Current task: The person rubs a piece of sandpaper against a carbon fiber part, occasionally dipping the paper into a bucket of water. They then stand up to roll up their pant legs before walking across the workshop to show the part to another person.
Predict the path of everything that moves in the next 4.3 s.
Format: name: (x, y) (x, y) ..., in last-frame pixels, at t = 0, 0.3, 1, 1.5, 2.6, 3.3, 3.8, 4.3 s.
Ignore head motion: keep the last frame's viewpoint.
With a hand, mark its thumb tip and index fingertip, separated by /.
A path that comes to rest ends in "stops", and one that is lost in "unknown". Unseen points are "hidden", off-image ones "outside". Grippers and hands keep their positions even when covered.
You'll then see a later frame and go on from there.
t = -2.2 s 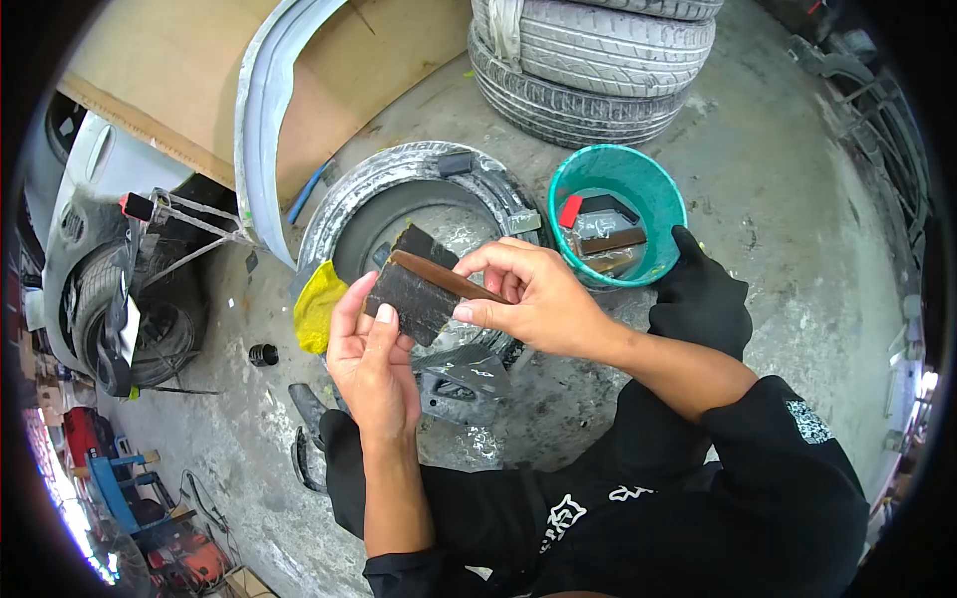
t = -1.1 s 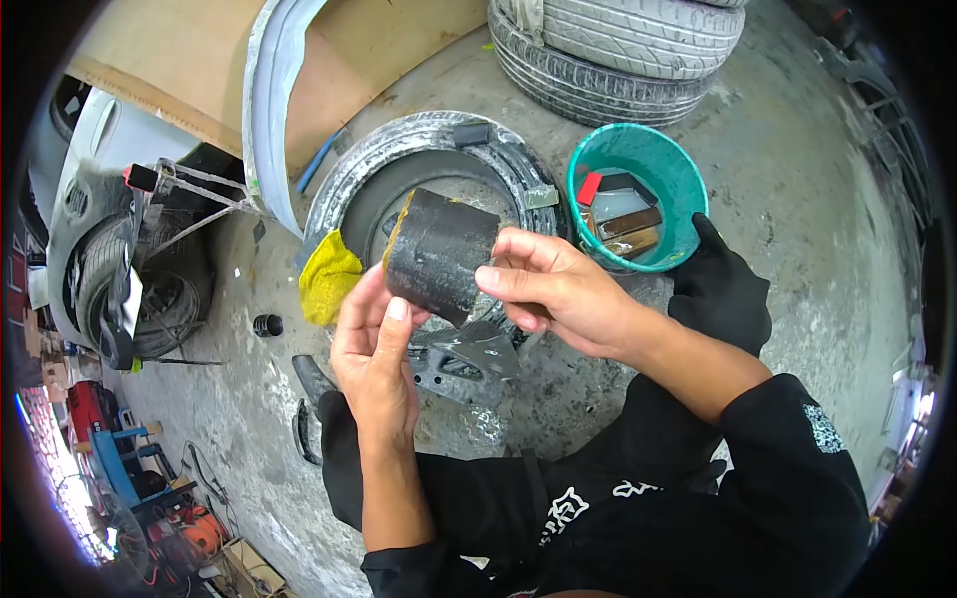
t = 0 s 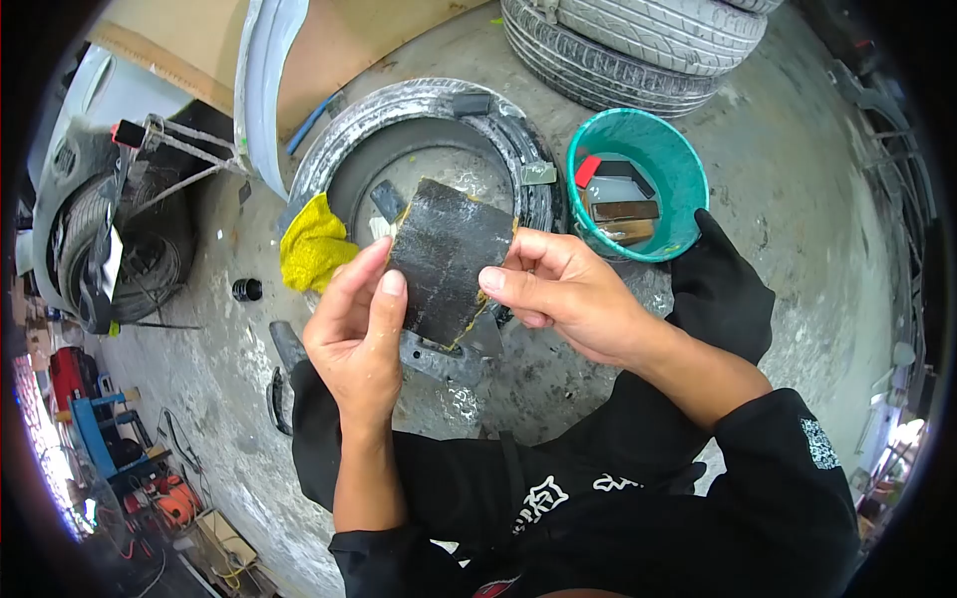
dark sandpaper sheet: (449, 260) (444, 263) (450, 266) (442, 250) (458, 299) hidden hidden (524, 329)
carbon fiber part: (456, 356) (456, 356) (456, 356) (456, 356) (456, 356) (475, 348) stops
left hand: (393, 280)/(378, 239) (394, 274)/(382, 242) (396, 285)/(389, 253) (388, 270)/(366, 239) (384, 284)/(390, 263) unknown
right hand: (484, 276)/(488, 287) (473, 286)/(480, 291) (483, 284)/(486, 308) (466, 298)/(474, 290) (469, 308)/(466, 311) unknown

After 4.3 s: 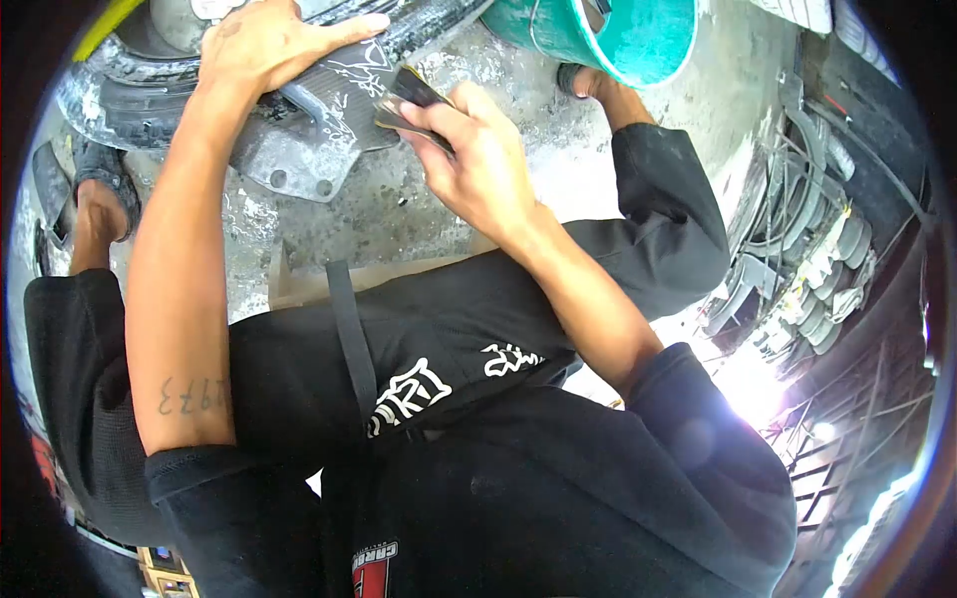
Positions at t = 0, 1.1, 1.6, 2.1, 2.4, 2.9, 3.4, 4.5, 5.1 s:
dark sandpaper sheet: (410, 96) (470, 78) (405, 89) (368, 56) (376, 65) (406, 96) (358, 61) (407, 83) (397, 89)
brown sanding block: (426, 129) hidden (422, 116) (379, 77) (391, 84) (421, 119) (370, 84) (411, 111) hidden
carbon fiber part: (321, 120) (313, 117) (309, 121) (305, 129) (309, 126) (319, 121) (297, 128) (301, 119) (302, 119)
left hand: (377, 28)/(283, 40) (370, 31)/(283, 43) (369, 29)/(282, 44) (380, 20)/(284, 34) (385, 14)/(291, 24) (361, 2)/(275, 25) (349, 2)/(283, 40) (338, 3)/(281, 32) (333, 4)/(278, 34)
right hand: (415, 144)/(412, 117) (466, 126)/(462, 101) (404, 122)/(413, 112) (364, 81)/(377, 78) (369, 90)/(388, 87) (396, 120)/(413, 114) (367, 91)/(379, 86) (385, 132)/(400, 103) (413, 135)/(395, 104)

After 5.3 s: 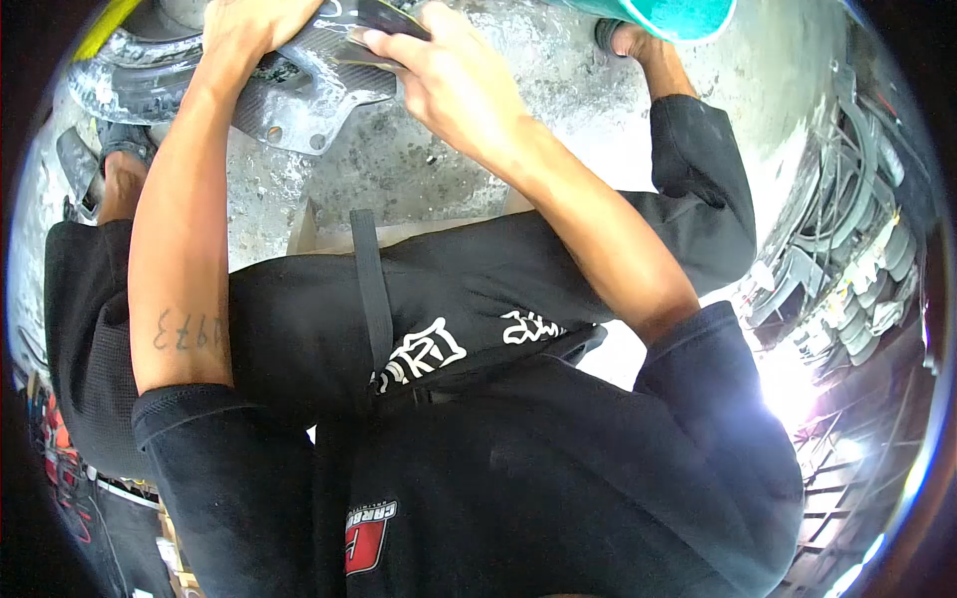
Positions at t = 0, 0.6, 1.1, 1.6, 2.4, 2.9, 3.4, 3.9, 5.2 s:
dark sandpaper sheet: (380, 24) (403, 49) (371, 22) (376, 38) (377, 36) (390, 63) (362, 47) (386, 87) (395, 67)
left hand: outside/(281, 4) outside outside outside outside outside outside outside outside
right hand: (392, 66)/(375, 39) (420, 90)/(390, 58) (416, 51)/(370, 28) (383, 83)/(364, 59) (394, 79)/(375, 58) (405, 104)/(377, 74) (389, 99)/(364, 63) (402, 127)/(383, 84) (431, 95)/(394, 77)

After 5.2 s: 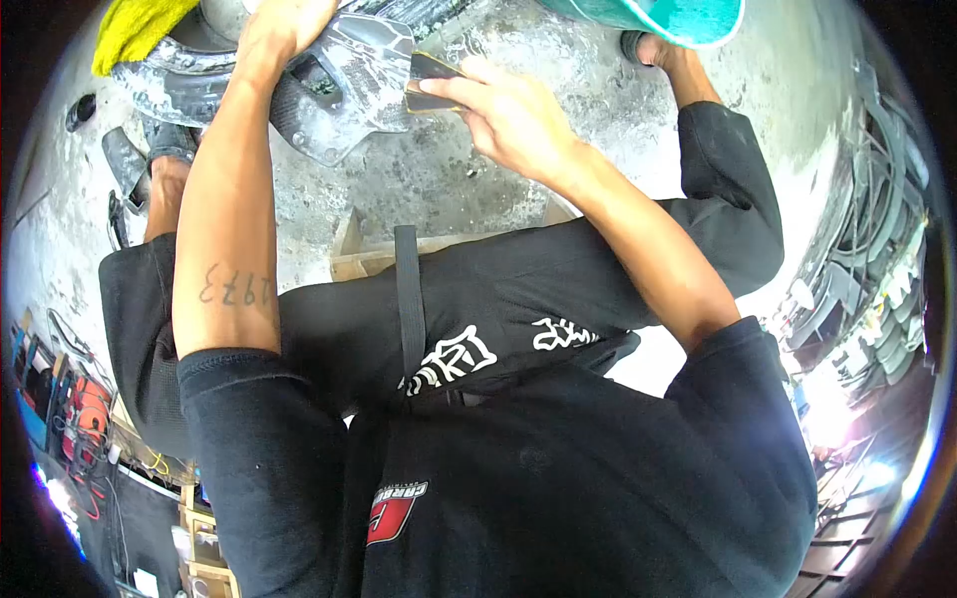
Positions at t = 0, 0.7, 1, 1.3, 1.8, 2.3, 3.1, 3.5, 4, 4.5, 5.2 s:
dark sandpaper sheet: (429, 81) (416, 68) (423, 79) (427, 81) (394, 62) (412, 81) (481, 114) hidden hidden hidden (408, 49)
right hand: (464, 106)/(429, 89) (451, 104)/(418, 83) (454, 108)/(425, 87) (454, 108)/(425, 87) (426, 93)/(397, 71) (436, 110)/(413, 94) (514, 109)/(439, 77) outside unknown

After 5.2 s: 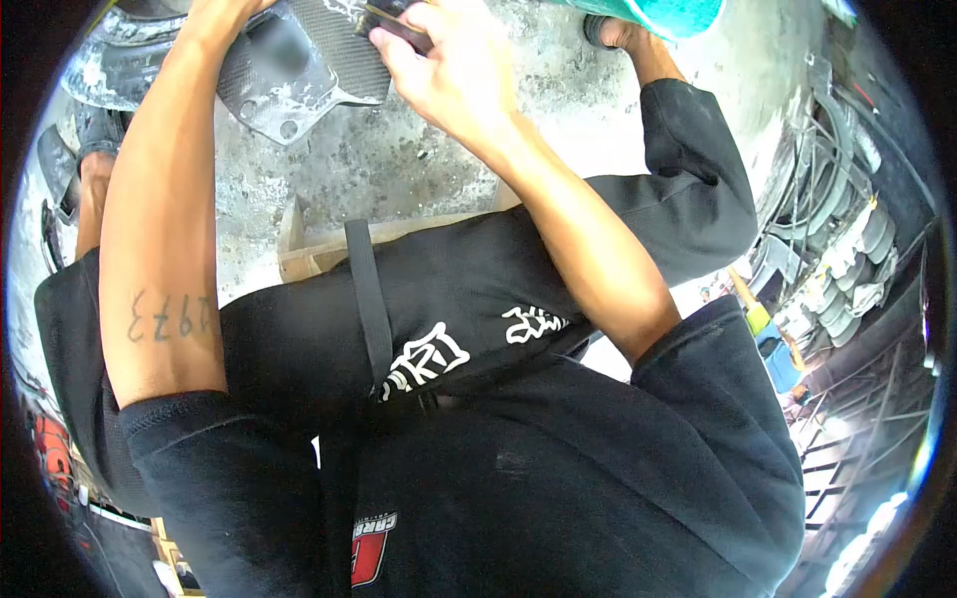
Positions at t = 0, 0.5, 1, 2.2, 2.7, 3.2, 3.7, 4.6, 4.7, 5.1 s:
dark sandpaper sheet: (389, 15) (399, 20) (410, 26) (379, 40) (371, 18) (395, 29) (391, 47) (386, 48) (356, 18) (368, 39)
brown sanding block: (408, 34) (419, 42) (431, 51) hidden hidden (395, 60) hidden hidden hidden hidden

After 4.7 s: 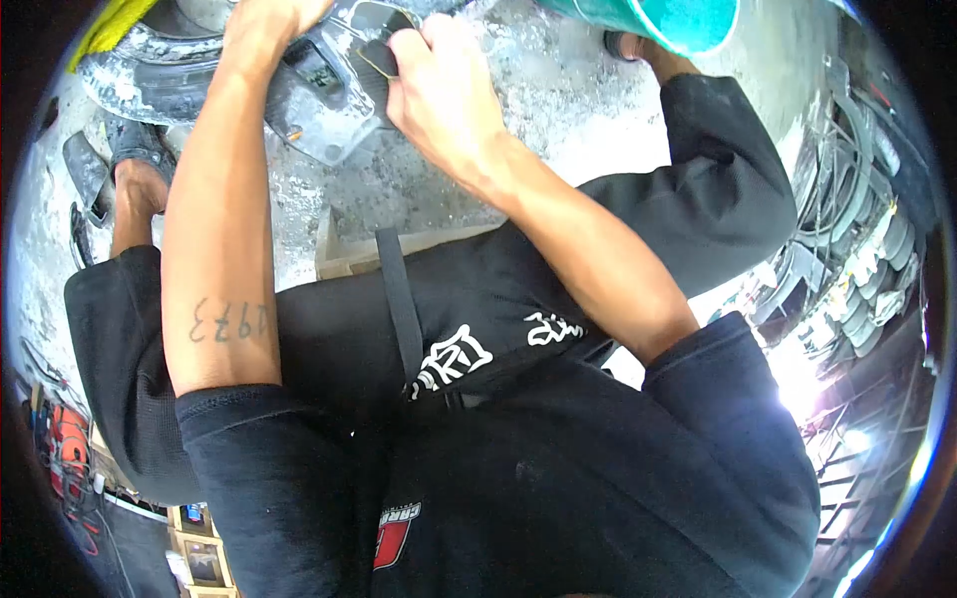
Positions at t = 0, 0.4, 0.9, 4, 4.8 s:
dark sandpaper sheet: (384, 45) (397, 65) (388, 55) hidden (457, 51)
carbon fiber part: (329, 87) (336, 87) (330, 86) (318, 78) (352, 83)
right hand: (408, 72)/(403, 57) (417, 92)/(413, 74) (413, 90)/(414, 73) (505, 27)/(491, 10) (445, 107)/(450, 67)

